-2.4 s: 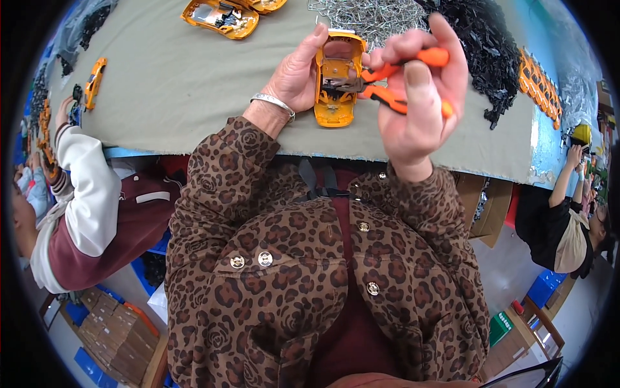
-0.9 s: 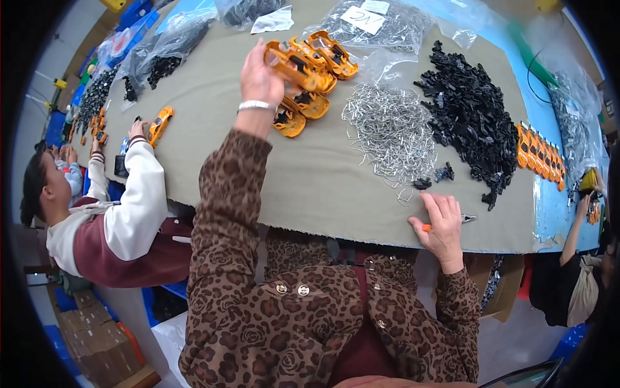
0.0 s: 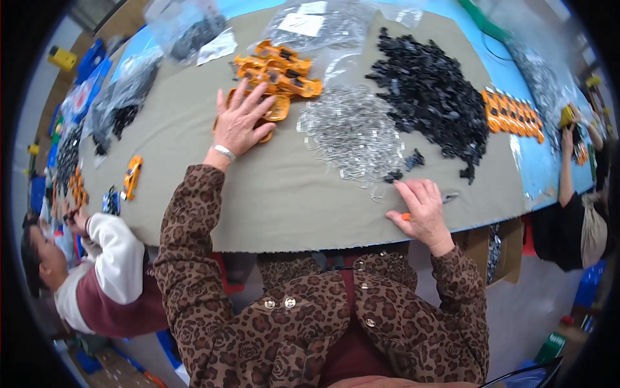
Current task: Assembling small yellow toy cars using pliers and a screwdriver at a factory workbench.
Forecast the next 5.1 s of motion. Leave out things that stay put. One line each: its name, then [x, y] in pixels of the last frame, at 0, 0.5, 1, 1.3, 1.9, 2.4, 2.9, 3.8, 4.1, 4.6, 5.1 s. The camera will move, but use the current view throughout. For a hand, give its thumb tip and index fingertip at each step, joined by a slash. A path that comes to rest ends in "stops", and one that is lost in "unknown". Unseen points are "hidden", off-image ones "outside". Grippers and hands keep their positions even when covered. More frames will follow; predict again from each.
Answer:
orange-handled pliers: [428, 207] [427, 192] stops
yellow toy car shell: [491, 111] [491, 111] [491, 111] [479, 109] [482, 111] [493, 139] [373, 141] [214, 189] [210, 191] [198, 202] [199, 200]
yellow toy car shell: [503, 113] [503, 113] [503, 113] [503, 113] [495, 115] [504, 139] [437, 149] [265, 191] stops
yellow toy car shell: [512, 116] [512, 116] [512, 116] [509, 112] [505, 116] [490, 121] [453, 133] [255, 190] stops
yellow toy car shell: [521, 119] [521, 119] [521, 119] [521, 119] [521, 119] [521, 119] [521, 119] [521, 119] [521, 119] [504, 114] [500, 124]
yellow toy car shell: [529, 121] [529, 121] [529, 121] [529, 121] [529, 121] [529, 121] [529, 121] [529, 121] [529, 121] [514, 112] [511, 121]
left hand: [272, 125]/[273, 97] [341, 117]/[343, 102] [487, 102]/[482, 102] [484, 103]/[475, 101] [487, 106]/[479, 106] [504, 130]/[491, 117] [395, 133]/[384, 110] [198, 181]/[204, 171] [193, 192]/[195, 185] [180, 205]/[183, 200] [179, 202]/[183, 197]
right hand: [393, 213]/[400, 183] [491, 137]/[498, 130] [494, 107]/[500, 105] [497, 116]/[505, 114] [487, 112]/[493, 114] [503, 124]/[501, 119] [451, 146]/[436, 114] [277, 189]/[294, 145] [490, 122]/[504, 116] [501, 112]/[519, 109] [508, 116]/[516, 116]

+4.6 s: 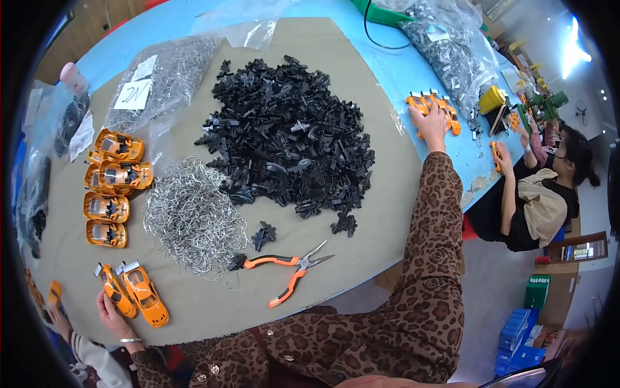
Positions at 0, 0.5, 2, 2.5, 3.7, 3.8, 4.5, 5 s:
orange-handled pliers: [295, 267] [295, 267] [295, 267] [295, 267] [341, 233] [339, 230] [306, 227] [304, 233]
yellow toy car shell: [116, 291] [115, 289] [130, 270] [113, 264] [110, 275] stops
yellow toy car shell: [145, 294] [145, 294] [143, 276] [130, 269] [125, 274] stops
yellow toy car shell: [418, 112] [413, 125] [158, 269] [143, 269] stops
yellow toy car shell: [430, 107] [426, 119] [159, 269] [170, 257] [203, 270] [203, 271] [204, 270] [197, 267]
left hand: [105, 296]/[106, 290] [103, 294]/[104, 287] [148, 292]/[120, 276] [136, 286]/[117, 269] [179, 248]/[214, 242] [179, 247]/[215, 241] [183, 249]/[213, 241] [165, 238]/[204, 237]
right hand: [412, 111]/[437, 101] [421, 114]/[433, 110] [168, 287]/[161, 254] [176, 274]/[181, 238] [348, 232]/[362, 193] [354, 218]/[366, 182] [323, 202]/[331, 159] [324, 209]/[330, 179]

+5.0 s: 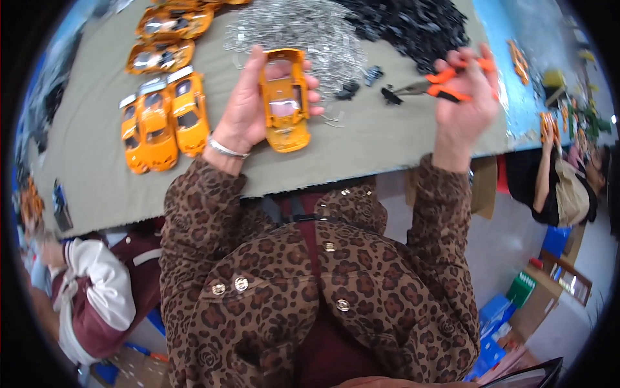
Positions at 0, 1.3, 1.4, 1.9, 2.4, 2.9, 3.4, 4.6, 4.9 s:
orange-handled pliers: [436, 85] [273, 103] [271, 107] [280, 95] [263, 157] [348, 157] [422, 132] [425, 100] [420, 93]
yellow toy car shell: [156, 126] [156, 126] [156, 126] [156, 126] [156, 126] [154, 130] [153, 133] [252, 118] [254, 119]
yellow toy car shell: [285, 100] [280, 103] [280, 104] [277, 107] [271, 102] [160, 24] [157, 37] stops
small black plastic part: [390, 95] [261, 119] [264, 122] [283, 114] [273, 111] hidden hidden hidden hidden
small black plastic part: [373, 75] [373, 75] [373, 75] [373, 75] [373, 75] [373, 75] [373, 75] [375, 97] [377, 97]
left hand: [259, 49]/[312, 61] [249, 54]/[295, 59] [249, 55]/[297, 58] [241, 62]/[289, 58] [246, 63]/[293, 70] [126, 6]/[136, 2] [148, 108]/[122, 89] [221, 78]/[278, 84] [213, 80]/[277, 87]
right hand: [478, 63]/[482, 45] [340, 82]/[348, 15] [330, 82]/[331, 19] [301, 21]/outside [303, 157]/[333, 93] [408, 189]/[456, 90] [479, 154]/[504, 111] [471, 93]/[489, 70] [461, 74]/[474, 57]

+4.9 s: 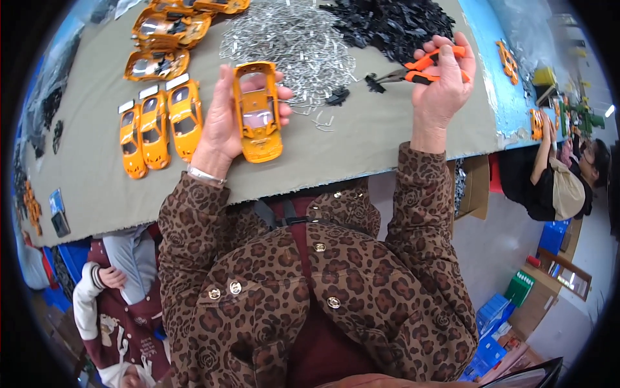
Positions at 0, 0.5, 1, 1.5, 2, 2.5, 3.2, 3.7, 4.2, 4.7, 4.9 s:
orange-handled pliers: [415, 72] [319, 81] [277, 96] [271, 89] [283, 116] [273, 119] [387, 131] [402, 121] [448, 81] [394, 74] [395, 80]
yellow toy car shell: [132, 142] [132, 142] [132, 142] [132, 142] [132, 142] [132, 142] hidden hidden [130, 143] [247, 141] [295, 137]
yellow toy car shell: [258, 112] [279, 109] [279, 110] [273, 109] [275, 108] [280, 105] [143, 56] [171, 36] stops
small black plastic part: [375, 83] [260, 108] [252, 116] [258, 120] [274, 118] [276, 116] hidden hidden hidden hidden hidden
left hand: [221, 65]/[280, 75] [245, 61]/[292, 70] [244, 62]/[288, 66] [242, 66]/[282, 62] [241, 68]/[281, 66] [247, 62]/[285, 69] [99, 35]/[110, 31] [121, 70]/[108, 63] [128, 135]/[120, 127] [218, 95]/[268, 101] [282, 88]/[318, 101]
right hand: [448, 47]/[457, 34] [396, 50]/[395, 5] [315, 64]/[313, 6] [278, 34]/outside [313, 99]/[330, 40] [317, 133]/[339, 51] [419, 142]/[432, 87] [440, 128]/[451, 77] [487, 77]/[501, 61] [441, 57]/[438, 27] [441, 60]/[436, 33]

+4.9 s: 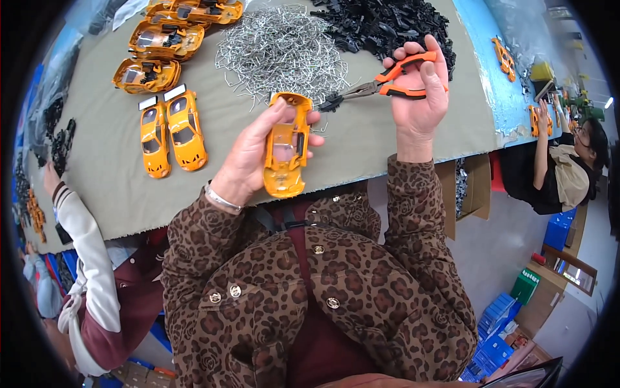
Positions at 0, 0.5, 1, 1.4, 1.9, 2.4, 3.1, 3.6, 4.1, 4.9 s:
orange-handled pliers: [386, 84] [377, 96] [358, 106] [349, 111] [333, 102] [356, 87] [262, 123] [257, 114] [255, 140] [345, 130]
yellow toy car shell: [287, 145] [253, 138] [276, 174] [251, 142] [256, 137] [261, 122] [263, 124] [262, 124] [261, 126] [140, 84]
small black plastic part: [330, 102] [321, 106] [312, 134] [312, 134] [318, 130] [296, 105] [251, 136] [256, 138] [269, 130] hidden
left hand: [274, 97]/[310, 107] [238, 96]/[276, 99] [273, 131]/[301, 138] [235, 100]/[270, 98] [214, 86]/[279, 89] [227, 76]/[278, 80] [230, 77]/[276, 78] [229, 82]/[269, 76] [225, 84]/[264, 77] [102, 74]/[123, 58]
right hand: [432, 64]/[428, 37] [446, 79]/[432, 39] [417, 85]/[393, 30] [398, 83]/[380, 36] [346, 60]/[327, 9] [420, 69]/[403, 6] [301, 91]/[289, 23] [261, 64]/[255, 12] [277, 119]/[284, 46] [416, 158]/[434, 72]

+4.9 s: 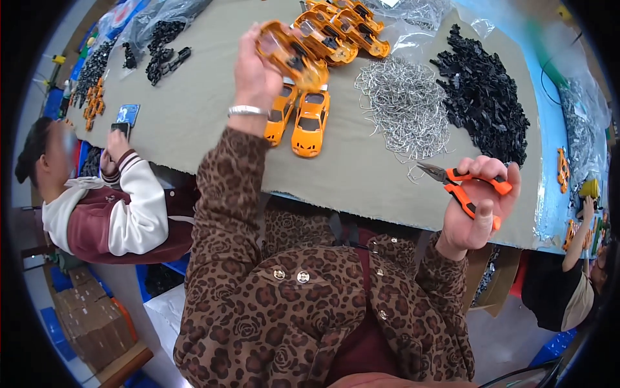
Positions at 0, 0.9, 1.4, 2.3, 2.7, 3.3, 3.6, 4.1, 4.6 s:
orange-handled pliers: [453, 181] [523, 176] [515, 181] [465, 161] [439, 151] [418, 146] [408, 147] [407, 155] [399, 184]
yellow toy car shell: [291, 58] [304, 56] [304, 56] [304, 56] [304, 56] [304, 56] [304, 56] hidden hidden
yellow toy car shell: [278, 116] [248, 116] [384, 160] [382, 152] [390, 156] [386, 151] [380, 153] stops
small black plastic part: hidden hidden [457, 168] [411, 156] [389, 155] [382, 157] [378, 160] [374, 162] [374, 156]
left hand: [263, 26]/[286, 27] [237, 115]/[244, 98] [363, 115]/[394, 148] [373, 100]/[402, 128] [385, 104]/[413, 132] [382, 103]/[407, 122] [376, 106]/[403, 122] [375, 106]/[404, 124] [382, 106]/[407, 130]
right hand: [492, 216]/[518, 164] [545, 184]/[559, 178] [542, 185]/[553, 174] [520, 169]/[528, 136] [489, 149]/[496, 113] [457, 120]/[454, 83] [440, 119]/[441, 82] [453, 158]/[467, 116] [416, 198]/[445, 169]

